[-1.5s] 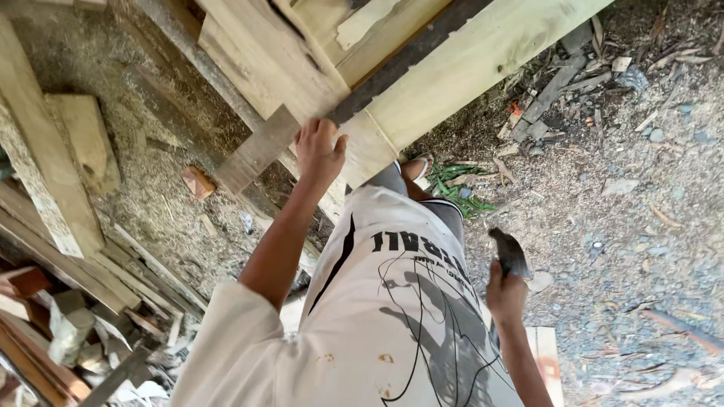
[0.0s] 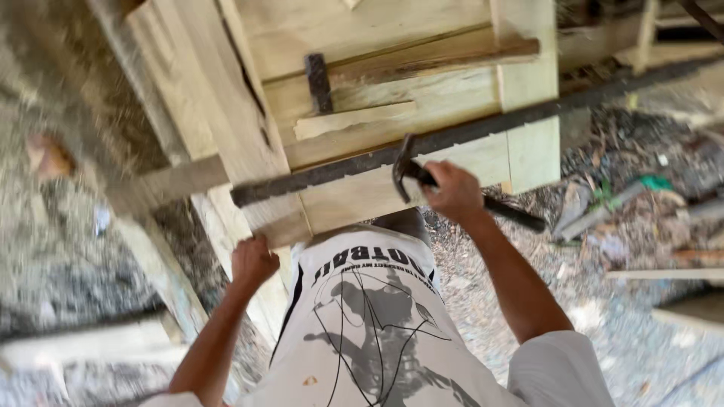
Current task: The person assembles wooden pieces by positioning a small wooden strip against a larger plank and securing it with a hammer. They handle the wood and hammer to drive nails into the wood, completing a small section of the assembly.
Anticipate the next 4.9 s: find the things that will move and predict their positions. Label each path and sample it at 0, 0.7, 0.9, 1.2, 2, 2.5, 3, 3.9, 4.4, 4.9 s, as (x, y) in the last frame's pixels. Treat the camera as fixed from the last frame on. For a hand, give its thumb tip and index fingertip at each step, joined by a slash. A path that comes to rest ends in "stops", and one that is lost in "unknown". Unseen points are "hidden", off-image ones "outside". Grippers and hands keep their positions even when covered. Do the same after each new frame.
black claw hammer: (458, 192) (496, 89) stops
thin pale wooden strip: (354, 119) (360, 122) (365, 131) (434, 218) outside (372, 403) (396, 377) (387, 406) (380, 392) (378, 374)
short pale wood fragment: hidden hidden hidden hidden hidden hidden (327, 304) (332, 247) stops
left hand: (268, 254)/(263, 245) (335, 127)/(338, 110) (341, 134)/(349, 120) (412, 212)/(403, 206) (362, 384)/(357, 372) (365, 363)/(363, 357) (348, 340)/(343, 335) (359, 361)/(371, 362) (350, 333)/(360, 337) (351, 332)/(355, 334)
right hand: (421, 184)/(425, 168) (466, 113)/(468, 101) (476, 130)/(478, 119) (440, 212)/(433, 199) (418, 363)/(419, 359) (405, 352)/(417, 357) (408, 341)/(408, 346) (400, 352)/(394, 364) (390, 347)/(386, 345) (395, 331)/(395, 328)

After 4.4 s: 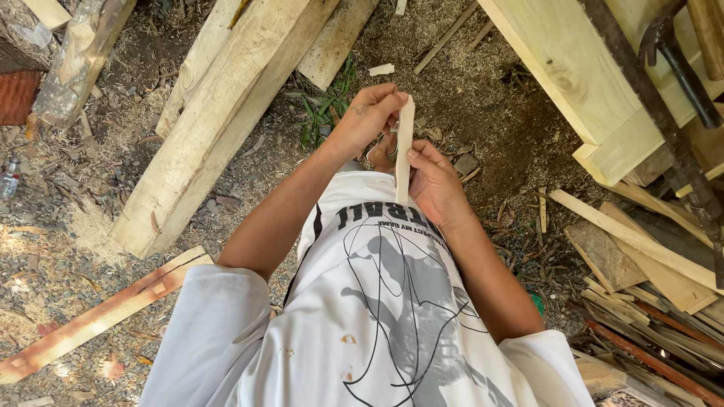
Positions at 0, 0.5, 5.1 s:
thin pale wooden strip: (404, 150) (430, 129) (474, 37)
left hand: (404, 95)/(399, 115) (419, 87)/(409, 100) unknown
right hand: (412, 152)/(407, 148) (434, 142)/(435, 141) (479, 34)/(477, 28)

